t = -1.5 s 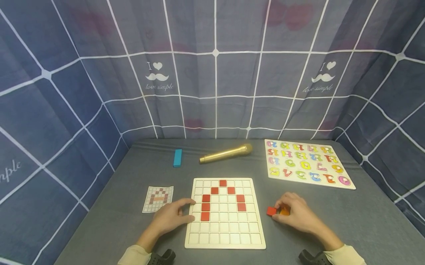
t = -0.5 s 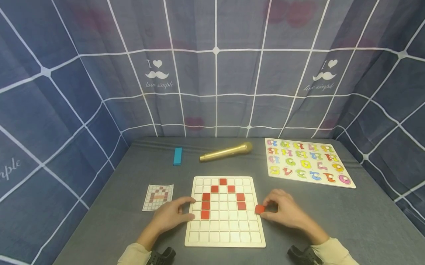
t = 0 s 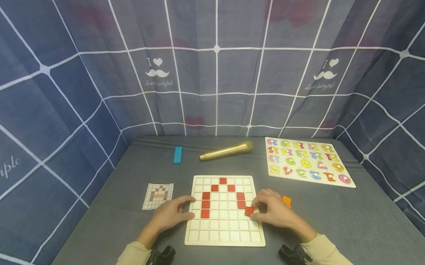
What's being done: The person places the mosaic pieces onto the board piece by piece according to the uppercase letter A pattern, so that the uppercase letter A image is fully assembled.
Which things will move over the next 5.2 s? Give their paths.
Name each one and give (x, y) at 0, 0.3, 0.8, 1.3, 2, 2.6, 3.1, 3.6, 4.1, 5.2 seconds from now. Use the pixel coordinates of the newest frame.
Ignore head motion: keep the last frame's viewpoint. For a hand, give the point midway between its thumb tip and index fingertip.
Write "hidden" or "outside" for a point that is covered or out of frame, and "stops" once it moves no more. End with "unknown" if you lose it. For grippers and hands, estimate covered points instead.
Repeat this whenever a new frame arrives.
right hand: (251, 216) (249, 216) (245, 217) (244, 217) (244, 217) (244, 217) (243, 218) (244, 218) (245, 218) (290, 204)

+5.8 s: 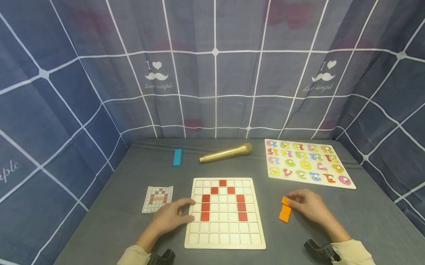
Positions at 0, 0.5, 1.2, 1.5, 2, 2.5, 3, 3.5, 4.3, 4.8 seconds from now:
orange square mosaic tile: (286, 201) (286, 198) (283, 196) (274, 194) (255, 194) (239, 198) (225, 203) (219, 206) (214, 208) (215, 207)
right hand: (288, 202) (289, 203) (286, 201) (278, 200) (257, 199) (242, 203) (227, 207) (220, 210) (217, 211) (216, 211)

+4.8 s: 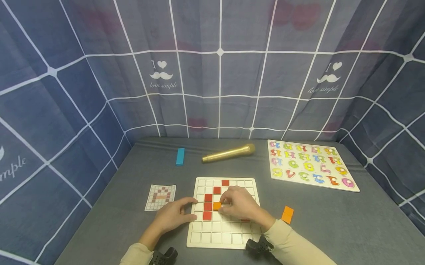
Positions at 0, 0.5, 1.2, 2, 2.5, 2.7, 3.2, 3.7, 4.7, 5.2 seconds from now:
right hand: (219, 210) (219, 209) (218, 209) (219, 209) (238, 209) (256, 209) (283, 217) (286, 213) (290, 212) (291, 215)

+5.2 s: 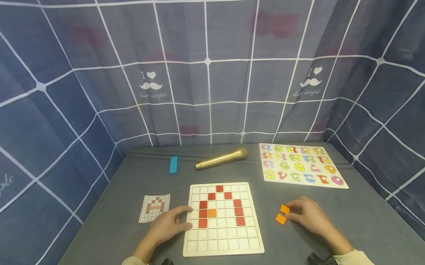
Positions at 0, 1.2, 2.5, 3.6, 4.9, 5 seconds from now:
orange square mosaic tile: (285, 210) (249, 205) (222, 210) stops
right hand: (285, 216) (250, 210) (222, 213) stops

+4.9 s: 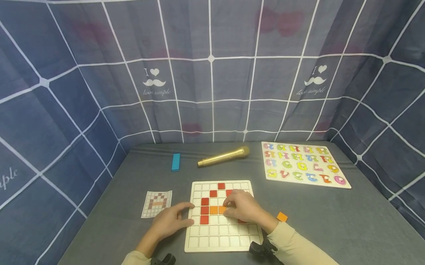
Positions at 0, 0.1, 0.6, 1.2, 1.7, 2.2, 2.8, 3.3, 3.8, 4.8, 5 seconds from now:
orange square mosaic tile: (282, 217) (282, 217) (282, 217) (282, 217) (282, 217) (283, 217) (279, 213) (269, 208) (259, 206) (236, 208) (234, 209)
right hand: (222, 213) (222, 213) (244, 209) (277, 216) (282, 221) (284, 223) (282, 219) (272, 213) (260, 211) (238, 213) (236, 214)

